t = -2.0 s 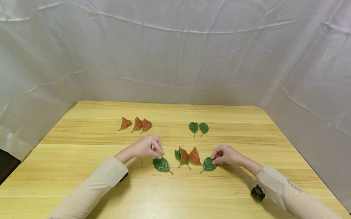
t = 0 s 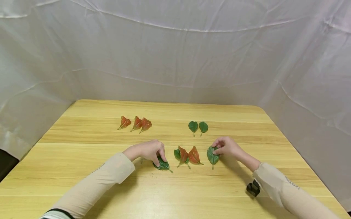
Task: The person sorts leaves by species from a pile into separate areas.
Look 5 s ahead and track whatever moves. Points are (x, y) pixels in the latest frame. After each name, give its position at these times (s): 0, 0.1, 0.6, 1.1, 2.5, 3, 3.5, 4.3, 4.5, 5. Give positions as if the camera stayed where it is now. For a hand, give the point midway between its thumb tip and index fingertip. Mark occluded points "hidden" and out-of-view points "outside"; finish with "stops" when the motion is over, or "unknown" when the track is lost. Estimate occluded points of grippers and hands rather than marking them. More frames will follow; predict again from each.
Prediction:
green leaf: (213, 156) (212, 151) (212, 138) (215, 130) hidden (216, 129) stops
left hand: (163, 164) (163, 164) (164, 164) (164, 164) (164, 164) (164, 164) (164, 164) (164, 164) (165, 162) (174, 152)
right hand: (214, 150) (214, 147) (215, 133) (219, 126) (210, 129) (200, 142) (195, 152) (197, 157) stops

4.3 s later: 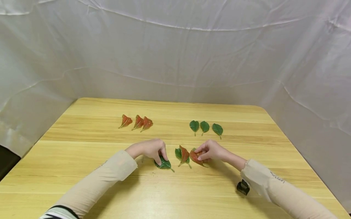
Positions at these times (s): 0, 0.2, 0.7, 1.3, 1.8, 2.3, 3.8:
red leaf: (184, 154) (184, 154) (184, 154) (185, 155) (184, 151) (175, 143) hidden
left hand: (165, 163) (166, 161) (175, 151) (183, 150) (183, 148) (175, 141) unknown

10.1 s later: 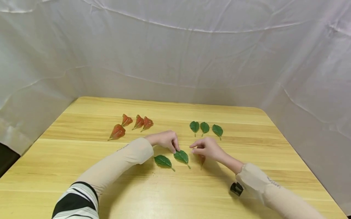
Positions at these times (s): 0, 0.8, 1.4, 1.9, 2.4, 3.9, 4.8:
green leaf: (163, 162) (163, 162) (163, 167) (166, 175) (170, 175) (217, 136) (228, 129)
right hand: (191, 150) (169, 162) (169, 171) (172, 177) (176, 178) (218, 139) (231, 129)

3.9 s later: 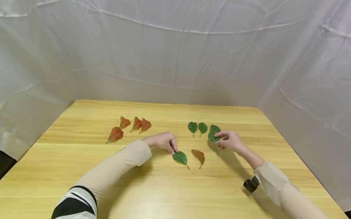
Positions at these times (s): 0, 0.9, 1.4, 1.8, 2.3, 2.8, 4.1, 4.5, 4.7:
green leaf: (214, 136) (226, 129) stops
right hand: (216, 139) (229, 129) (228, 132) (228, 131) (226, 130) (220, 134) (202, 149) (195, 158) (191, 164)

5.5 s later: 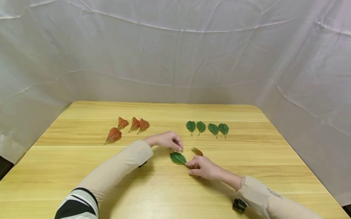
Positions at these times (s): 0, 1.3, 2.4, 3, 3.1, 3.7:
red leaf: (197, 152) (198, 151) (179, 134) (164, 133) (161, 133) (139, 135)
green leaf: (178, 158) (178, 158) (178, 159) (176, 161) (177, 161) (178, 166)
left hand: (183, 150) (195, 145) (180, 127) (164, 126) (162, 126) (140, 128)

